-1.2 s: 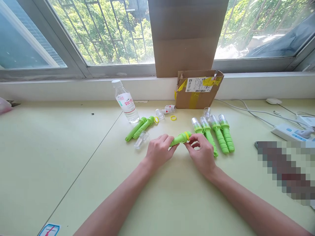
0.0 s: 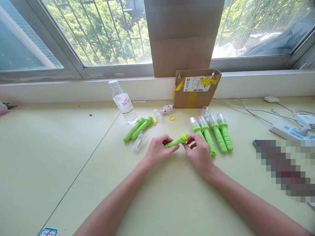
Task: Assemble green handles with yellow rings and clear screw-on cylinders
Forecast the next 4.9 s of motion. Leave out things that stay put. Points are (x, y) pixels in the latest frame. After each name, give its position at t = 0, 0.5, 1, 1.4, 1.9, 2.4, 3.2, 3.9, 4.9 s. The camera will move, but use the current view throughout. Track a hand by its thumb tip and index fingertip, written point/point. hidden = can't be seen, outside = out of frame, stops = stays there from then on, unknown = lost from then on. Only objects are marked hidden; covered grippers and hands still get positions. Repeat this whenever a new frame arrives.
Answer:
left hand: (179, 146)/(173, 147) (179, 145)/(173, 147) (179, 143)/(174, 149) (180, 147)/(173, 147) (180, 145)/(177, 149) (182, 147)/(175, 145) (178, 140)/(174, 148) (182, 146)/(173, 148) (184, 148)/(174, 147)

